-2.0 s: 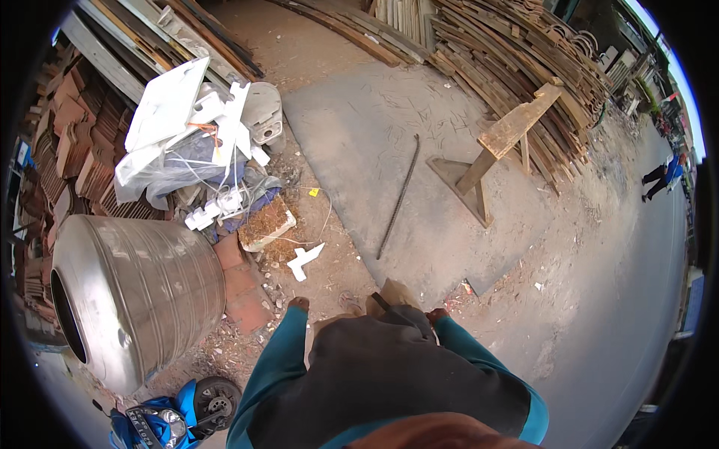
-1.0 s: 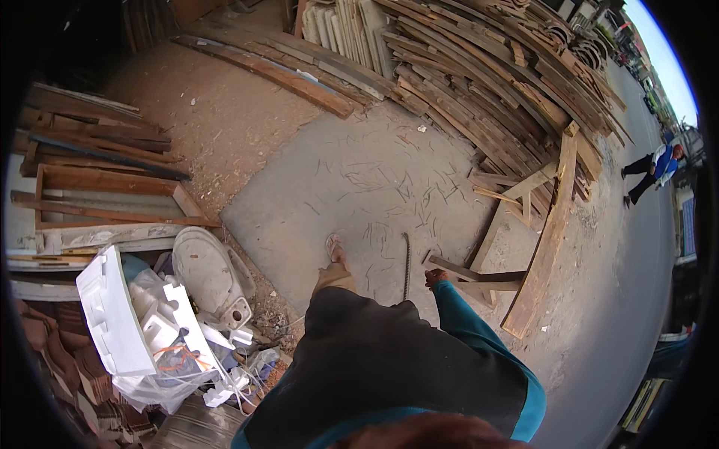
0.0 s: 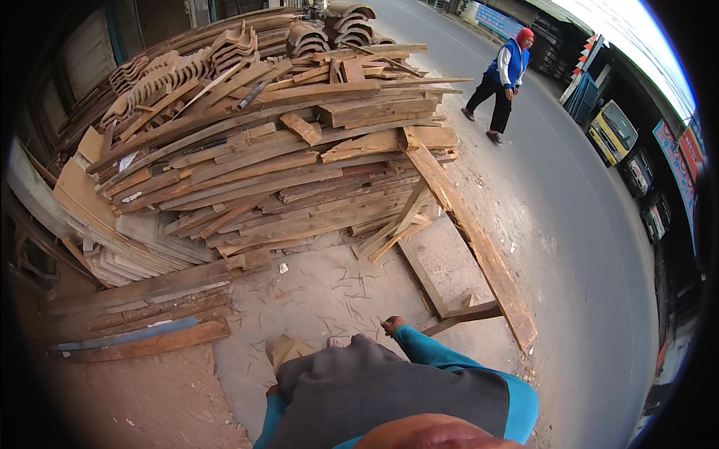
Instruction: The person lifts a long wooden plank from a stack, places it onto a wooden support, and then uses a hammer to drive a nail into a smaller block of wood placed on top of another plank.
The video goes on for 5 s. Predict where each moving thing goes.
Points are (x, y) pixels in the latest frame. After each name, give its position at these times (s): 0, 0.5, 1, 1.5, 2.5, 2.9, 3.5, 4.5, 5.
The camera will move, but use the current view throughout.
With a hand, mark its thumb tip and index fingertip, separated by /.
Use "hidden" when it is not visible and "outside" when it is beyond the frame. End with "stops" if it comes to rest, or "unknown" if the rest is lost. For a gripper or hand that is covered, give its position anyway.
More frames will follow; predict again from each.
long notched wooden plank: (152, 288) (152, 288) (152, 288) (152, 288) (231, 278) (209, 286) (141, 303) (206, 322) (269, 323)
left hand: (278, 381)/(277, 385) (228, 329)/(231, 332) (205, 303)/(209, 305) (250, 315)/(251, 333) (230, 290)/(232, 295) (223, 295)/(230, 308) (183, 309)/(192, 312) (270, 318)/(275, 335) (219, 347)/(235, 363)
right hand: (378, 322)/(384, 325) (327, 290)/(334, 295) (304, 247)/(309, 252) (277, 254)/(284, 255) (266, 247)/(269, 256) (264, 255)/(269, 263) (250, 281)/(257, 290) (374, 283)/(375, 293) (392, 302)/(404, 314)

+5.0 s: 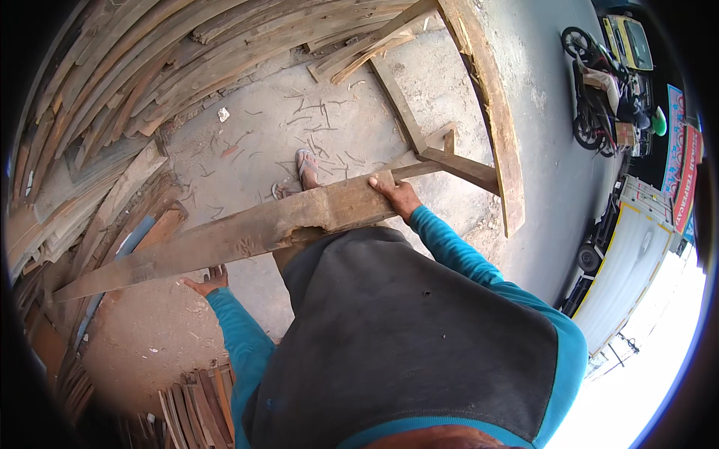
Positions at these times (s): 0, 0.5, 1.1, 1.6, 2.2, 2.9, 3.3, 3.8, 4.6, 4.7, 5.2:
long notched wooden plank: (219, 241) (212, 257) (327, 189) (381, 155) (366, 152) (363, 155) (364, 156) (359, 155) (362, 148) (360, 149) (530, 170)
left hand: (182, 277)/(204, 273) (173, 269)/(185, 258) (284, 200)/(289, 193) (357, 162)/(354, 164) (284, 194)/(293, 193) (303, 194)/(316, 193) (300, 197)/(313, 195) (313, 197)/(297, 197) (309, 219)/(289, 203) (310, 218)/(289, 203) unknown
right hand: (373, 182)/(386, 187) (380, 201)/(392, 202) (531, 131)/(522, 138) (542, 115)/(535, 120) (540, 95)/(544, 106) (544, 102)/(544, 110) stops

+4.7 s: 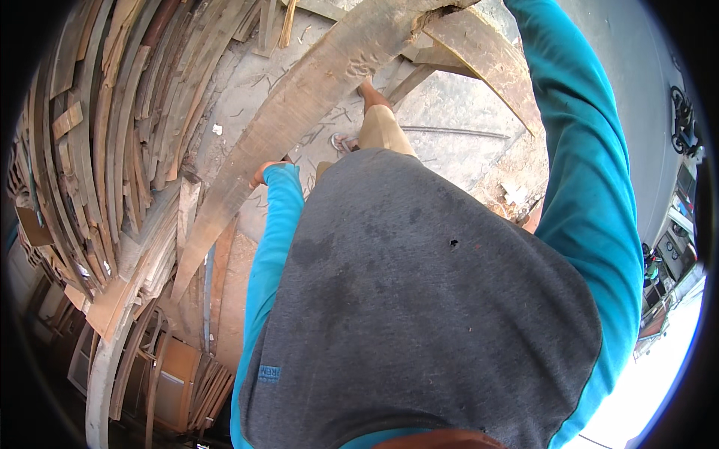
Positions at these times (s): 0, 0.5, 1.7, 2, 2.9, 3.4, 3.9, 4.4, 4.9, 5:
long notched wooden plank: (275, 126) (274, 125) (283, 119) (285, 124) (273, 135) (275, 134) (274, 141) stops

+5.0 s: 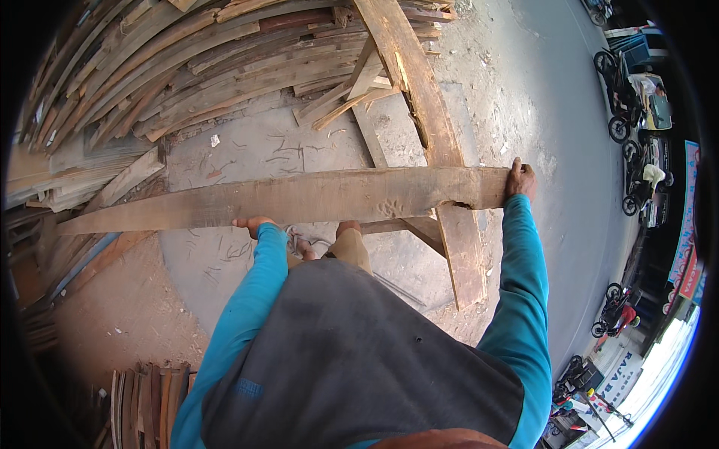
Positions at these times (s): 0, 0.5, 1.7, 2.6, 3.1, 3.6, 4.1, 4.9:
long notched wooden plank: (272, 201) (277, 196) (251, 192) (256, 204) (266, 198) (276, 195) (304, 191) (257, 203)
right hand: (518, 159)/(520, 169) (514, 152)/(517, 161) (515, 152)/(520, 165) (511, 153)/(515, 163) (510, 154)/(515, 164) (511, 153)/(515, 166) (508, 156)/(510, 167) (438, 154)/(456, 146)

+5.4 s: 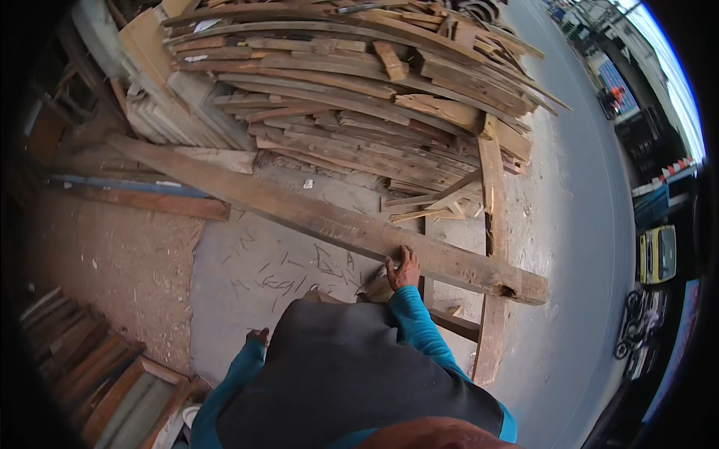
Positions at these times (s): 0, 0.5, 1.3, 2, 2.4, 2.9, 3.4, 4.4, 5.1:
long notched wooden plank: (303, 213) (264, 194) (264, 194) (264, 194) (264, 194) (264, 194) (264, 194) (264, 194) (174, 168)
left hand: (266, 325)/(264, 337) (265, 318)/(264, 325) (208, 288)/(209, 294) (151, 298)/(155, 300) (135, 301)/(142, 305) (134, 273)/(140, 280) (89, 220)/(94, 222) (100, 177)/(103, 181) (138, 148)/(140, 161)
right hand: (388, 260)/(402, 247) (388, 257)/(409, 250) (348, 216)/(361, 210) (245, 209)/(252, 210) (215, 214)/(225, 216) (161, 198)/(170, 196) (160, 215)/(167, 219) (157, 154)/(162, 156) (154, 148)/(164, 157)

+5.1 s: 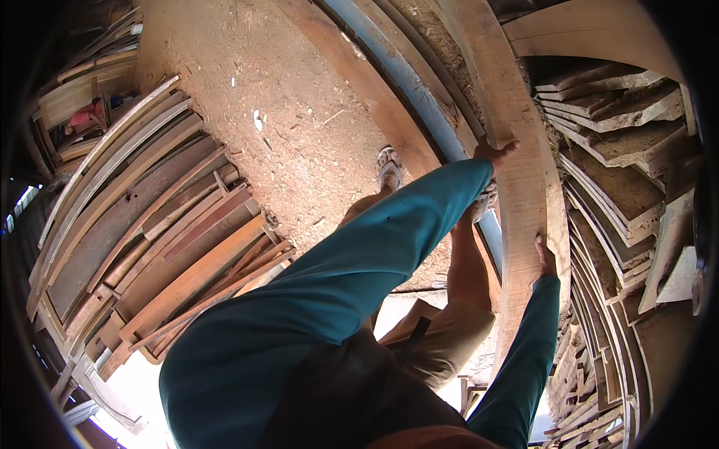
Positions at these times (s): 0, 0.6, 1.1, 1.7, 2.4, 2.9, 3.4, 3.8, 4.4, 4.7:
long notched wooden plank: (520, 196) (470, 193) (411, 219) (401, 225) (436, 354) stops
left hand: (518, 142)/(491, 133) (463, 160)/(452, 152) (357, 192)/(365, 181) (347, 182)/(363, 180) (285, 226)/(285, 216) (269, 222)/(270, 221) (315, 263)/(318, 248) (373, 323)/(378, 309) (443, 366)/(440, 360) (448, 409)/(453, 401)
right hand: (539, 234)/(531, 233) (489, 265)/(499, 265) (407, 292)/(431, 288) (400, 270)/(423, 270) (394, 324)/(412, 326) (301, 316)/(305, 315) (317, 314)/(322, 311) (329, 344)/(329, 339) (362, 384)/(360, 378) (360, 368)/(357, 364)

